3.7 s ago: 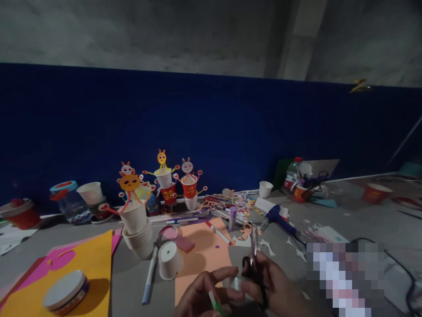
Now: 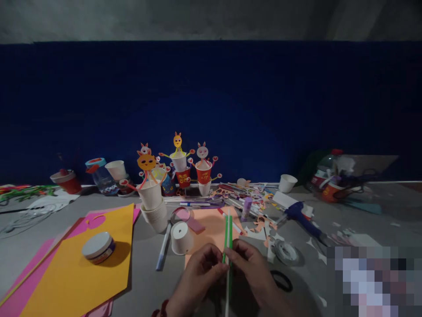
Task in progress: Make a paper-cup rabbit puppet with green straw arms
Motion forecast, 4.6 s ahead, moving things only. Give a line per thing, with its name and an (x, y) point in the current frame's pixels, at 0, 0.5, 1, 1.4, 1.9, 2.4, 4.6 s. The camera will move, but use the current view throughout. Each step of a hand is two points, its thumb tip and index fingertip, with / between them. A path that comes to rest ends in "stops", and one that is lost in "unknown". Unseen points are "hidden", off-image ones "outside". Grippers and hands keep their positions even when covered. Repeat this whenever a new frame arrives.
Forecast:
bundle of green and white straws: (228, 251) (235, 248) (236, 242) (236, 244) (237, 243) (243, 236) (263, 263)
left hand: (229, 262)/(221, 264) (230, 259)/(221, 268) (224, 254)/(219, 267) (231, 264)/(227, 269) (235, 270)/(231, 277) (194, 244)/(194, 222) unknown
right hand: (224, 250)/(230, 260) (227, 249)/(229, 252) (229, 244)/(229, 243) (230, 241)/(230, 239) (230, 239)/(232, 246) (243, 234)/(243, 234) (249, 257)/(245, 251)

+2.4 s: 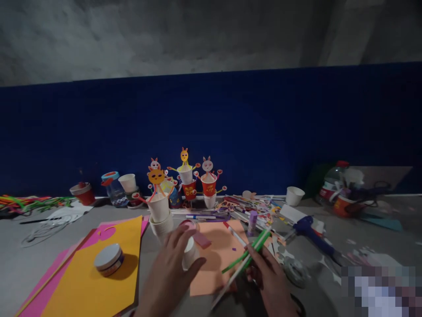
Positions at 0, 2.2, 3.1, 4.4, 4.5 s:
bundle of green and white straws: (251, 252) (271, 281) (266, 258) stops
white paper cup with holes: (190, 253) hidden (241, 280) (239, 282) (238, 282)
right hand: (250, 250)/(250, 250) (257, 274)/(252, 267) (255, 263)/(255, 266) (242, 269)/(243, 267) (243, 270)/(243, 267)

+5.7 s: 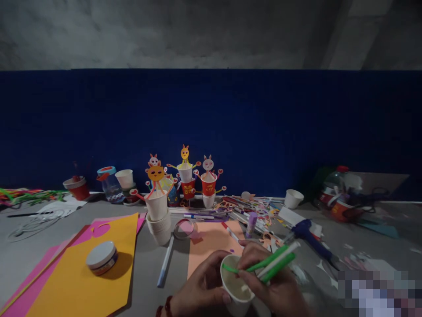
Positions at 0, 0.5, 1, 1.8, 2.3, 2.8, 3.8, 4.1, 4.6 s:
bundle of green and white straws: (267, 264) (258, 263) (257, 251) (249, 246) (243, 240) (239, 230) (245, 253) (250, 255) (257, 260)
white paper cup with holes: (237, 284) (237, 285) (231, 269) (228, 270) (227, 274) (228, 268) (231, 271) (233, 273) (234, 276)
black-handled scissors: hidden hidden (266, 301) (266, 301) (266, 301) (266, 301) hidden hidden (281, 287)
left hand: (230, 302)/(236, 262) (229, 307)/(235, 266) (221, 287)/(227, 254) (225, 294)/(224, 250) (226, 299)/(229, 254) (222, 287)/(224, 251) (231, 294)/(232, 258) (237, 296)/(237, 260) (242, 307)/(239, 259)
right hand: (240, 271)/(241, 277) (236, 272)/(235, 275) (246, 276)/(240, 253) (250, 271)/(246, 266) (242, 269)/(244, 269) (248, 264)/(249, 265) unknown

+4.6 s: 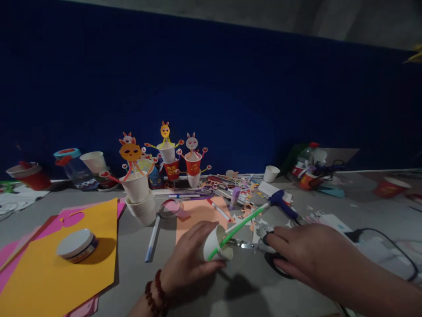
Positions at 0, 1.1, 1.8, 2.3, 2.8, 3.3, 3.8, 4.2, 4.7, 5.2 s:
bundle of green and white straws: (237, 228) (236, 227) (232, 224) (228, 221) (240, 225) (242, 223) (231, 212) (237, 218) (221, 211) (237, 234)
white paper cup with holes: (217, 245) (216, 243) (215, 240) (212, 238) (219, 241) (220, 241) (210, 238) (217, 245) (205, 236) (215, 249)
black-handled scissors: (257, 247) (261, 248) (265, 249) (265, 253) (261, 262) (257, 277) (256, 266) (250, 244) (260, 239) (256, 268)
left hand: (224, 267)/(222, 229) (223, 263)/(220, 228) (221, 256)/(216, 225) (218, 251)/(213, 222) (215, 252)/(213, 226) (212, 257)/(213, 232) (205, 253)/(204, 225) (210, 263)/(211, 230) (197, 237)/(199, 219) (205, 256)/(210, 230)
right hand: (279, 254)/(278, 252) (278, 259)/(274, 252) (259, 251)/(276, 265) (261, 250)/(272, 263) (262, 259)/(280, 295) (269, 267)/(275, 310) (262, 282)/(271, 280) (270, 256)/(271, 261) (274, 259)/(275, 260) (268, 271)/(260, 266)

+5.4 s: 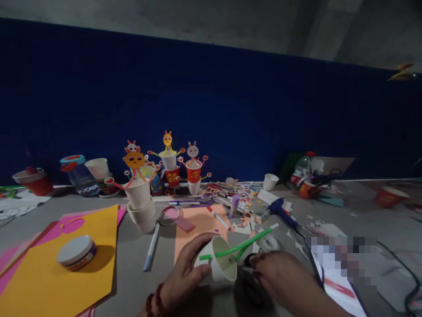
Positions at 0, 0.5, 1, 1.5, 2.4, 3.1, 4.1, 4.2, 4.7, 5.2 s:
bundle of green and white straws: (241, 247) (250, 256) (239, 264) (243, 261) (237, 241) (226, 218) (240, 242) (238, 237) (237, 238) (245, 249)
white paper cup with holes: (218, 260) (220, 272) (220, 281) (219, 279) (220, 264) hidden (215, 267) (215, 267) (216, 273) (216, 272)
left hand: (209, 267)/(215, 240) (216, 274)/(223, 247) (219, 277)/(228, 255) (217, 277)/(227, 254) (215, 275)/(221, 242) unknown
right hand: (266, 274)/(259, 277) (251, 273)/(245, 280) (252, 278)/(250, 295) (249, 284)/(245, 294) (264, 277)/(263, 285) (225, 262)/(227, 260) (235, 259)/(231, 252) (237, 256)/(236, 257) (233, 257)/(236, 262) (234, 266)/(231, 269)

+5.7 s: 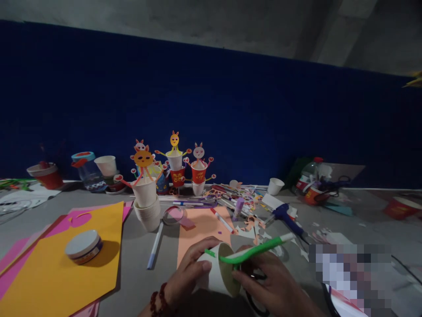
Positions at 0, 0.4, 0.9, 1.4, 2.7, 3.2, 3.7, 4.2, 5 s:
bundle of green and white straws: (252, 252) (247, 244) (248, 250) (250, 250) (233, 218) (236, 225) (234, 227) (235, 228) (231, 224)
white paper cup with holes: (220, 270) (219, 268) (219, 266) (219, 263) hidden (224, 250) (225, 253) (226, 255) (222, 252)
left hand: (210, 263)/(221, 249) (209, 262)/(220, 249) (207, 259)/(218, 244) (207, 257)/(217, 242) unknown
right hand: (235, 272)/(232, 268) (228, 266)/(231, 270) (228, 266)/(227, 274) (228, 266)/(230, 273) (232, 224)/(228, 225) (230, 224)/(227, 229) (225, 229)/(226, 234) (222, 235)/(224, 238) (225, 231)/(227, 236)

